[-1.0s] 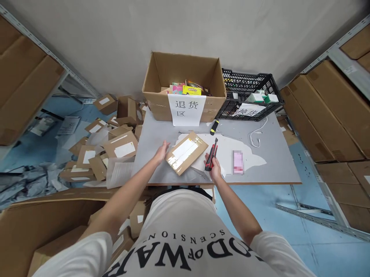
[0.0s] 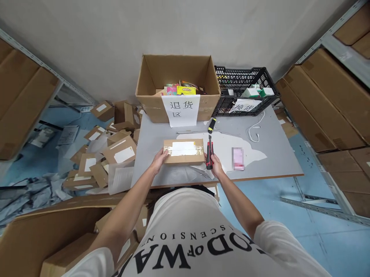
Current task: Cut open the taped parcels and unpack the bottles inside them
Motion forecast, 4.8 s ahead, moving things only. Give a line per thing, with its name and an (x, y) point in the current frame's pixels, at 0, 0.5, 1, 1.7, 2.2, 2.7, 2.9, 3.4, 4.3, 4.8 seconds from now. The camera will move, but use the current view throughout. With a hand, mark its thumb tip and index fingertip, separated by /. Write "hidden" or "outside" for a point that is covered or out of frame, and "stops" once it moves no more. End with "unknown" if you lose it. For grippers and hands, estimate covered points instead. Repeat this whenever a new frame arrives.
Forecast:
red and black utility knife: (210, 153) (213, 154) (214, 155) (215, 156) (217, 170) (219, 162) (217, 156) (213, 154) (198, 165) (198, 165)
left hand: (168, 150)/(170, 147) (181, 160)/(174, 143) (185, 164)/(177, 144) (184, 165)/(175, 145) (184, 165)/(175, 145) (186, 162)/(174, 144) (185, 161)/(175, 144) (185, 164)/(180, 150) (187, 172)/(181, 156) (187, 174)/(181, 156)
right hand: (211, 154)/(208, 154) (214, 159)/(213, 160) (215, 161)/(216, 164) (218, 164)/(220, 167) (219, 174)/(220, 178) (224, 168)/(221, 168) (220, 163)/(220, 157) (214, 162)/(217, 155) (186, 152)/(184, 141) (187, 138)/(188, 137)

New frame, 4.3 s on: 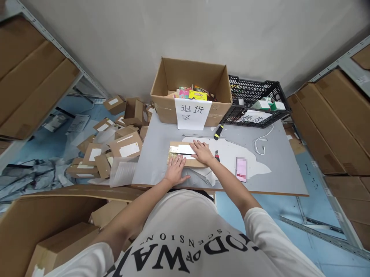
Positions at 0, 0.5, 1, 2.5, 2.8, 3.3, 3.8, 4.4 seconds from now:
left hand: (189, 176)/(186, 158) (189, 177)/(186, 159) (185, 174)/(185, 157) (169, 165)/(173, 145) (169, 161)/(174, 147) (184, 161)/(183, 160) (184, 166)/(176, 147) (176, 172)/(167, 151)
right hand: (191, 156)/(190, 144) (194, 142)/(195, 141) (198, 138)/(199, 133) (197, 177)/(190, 168) (194, 173)/(192, 167) (193, 155)/(192, 156) (201, 166)/(208, 147) (202, 170)/(211, 149)

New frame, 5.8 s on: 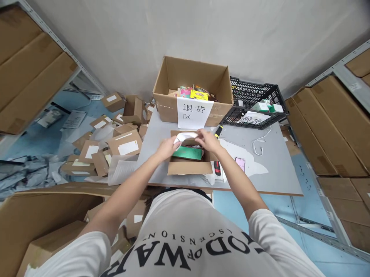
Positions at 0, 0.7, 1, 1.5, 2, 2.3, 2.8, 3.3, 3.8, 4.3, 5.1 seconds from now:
white printed packet: (186, 137) (152, 162) (157, 165) stops
crumpled white paper: hidden hidden hidden (172, 137) (149, 158) stops
crumpled white paper: hidden hidden hidden hidden hidden (176, 141) (141, 150) (148, 164) stops
left hand: (180, 143)/(179, 141) (152, 163)/(149, 161) (150, 147)/(143, 140) (166, 136)/(166, 134) (146, 160)/(144, 157) (146, 145)/(140, 139) (140, 148)/(140, 148) (146, 157)/(143, 153) (184, 156)/(184, 143) (187, 157)/(187, 146) (182, 172)/(182, 162)
right hand: (196, 139)/(196, 132) (196, 148)/(194, 149) (194, 146)/(192, 146) (191, 136)/(187, 132) (182, 153)/(180, 152) (183, 147)/(179, 145) (198, 156)/(194, 148) (200, 159)/(194, 149) (194, 156)/(191, 142) (191, 158)/(196, 137) (192, 154)/(185, 142)

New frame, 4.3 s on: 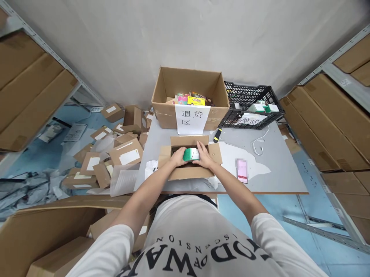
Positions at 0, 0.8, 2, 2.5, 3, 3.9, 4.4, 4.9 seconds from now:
small brown cardboard parcel: (190, 158) (190, 160) (184, 140) stops
green and white product box: (191, 155) (190, 155) (205, 167) (205, 167) (209, 167) (211, 167) (208, 170) (206, 170)
left hand: (188, 162)/(188, 152) (184, 178)/(183, 168) (176, 154)/(177, 149) (200, 168)/(203, 162) (206, 166)/(211, 165) (206, 169)/(207, 170) (209, 176)/(205, 163) (209, 179)/(204, 160)
right hand: (192, 163)/(196, 142) (193, 159)/(186, 148) (209, 172)/(201, 160) (206, 177)/(201, 157) (214, 169)/(210, 165) (212, 173)/(209, 173) (212, 173)/(209, 164) (209, 170)/(210, 163)

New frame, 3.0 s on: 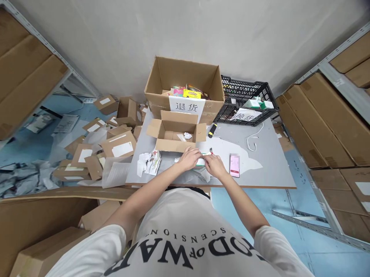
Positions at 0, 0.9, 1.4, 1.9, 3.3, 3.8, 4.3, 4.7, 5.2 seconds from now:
green and white product box: (201, 159) (202, 159) (200, 162) (198, 162) (199, 162) (201, 167) stops
cream bottle with metal lid: hidden hidden (200, 159) (200, 158) (207, 149) (203, 137) (197, 151) (197, 154) (198, 146)
left hand: (198, 158)/(203, 158) (198, 161)/(199, 163) (201, 168)/(198, 156) (201, 171)/(196, 153) (202, 172)/(197, 151) (197, 159)/(195, 140) (190, 162)/(196, 155) (188, 161)/(197, 161) (198, 168)/(190, 152)
right hand: (206, 162)/(203, 158) (204, 166)/(201, 166) (204, 166)/(202, 158) (201, 163)/(202, 156) (215, 150)/(212, 138) (210, 113)/(208, 112) (216, 132)/(206, 132) (211, 137)/(203, 132) (207, 129)/(208, 126)

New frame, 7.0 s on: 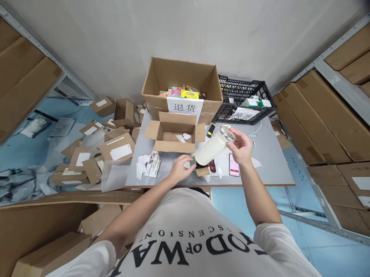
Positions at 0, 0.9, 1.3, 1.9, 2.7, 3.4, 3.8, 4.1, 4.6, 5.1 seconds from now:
cream bottle with metal lid: (213, 146) (208, 155) (204, 157) (201, 160) (199, 162) (199, 161) (199, 161) hidden hidden hidden
left hand: (196, 166)/(195, 161) (197, 173)/(197, 159) (196, 172)/(195, 159) (196, 168)/(193, 163) (194, 169)/(193, 164) (197, 169)/(194, 161) (197, 170)/(196, 156) (198, 179)/(198, 161) (200, 168)/(199, 162) (198, 161)/(199, 158)
right hand: (227, 143)/(231, 131) (213, 162)/(218, 148) (206, 164)/(211, 152) (199, 167)/(208, 153) (196, 168)/(203, 159) (199, 167)/(204, 155) (205, 169)/(205, 157) (202, 178)/(200, 162) (203, 164)/(199, 157) (201, 162)/(197, 160)

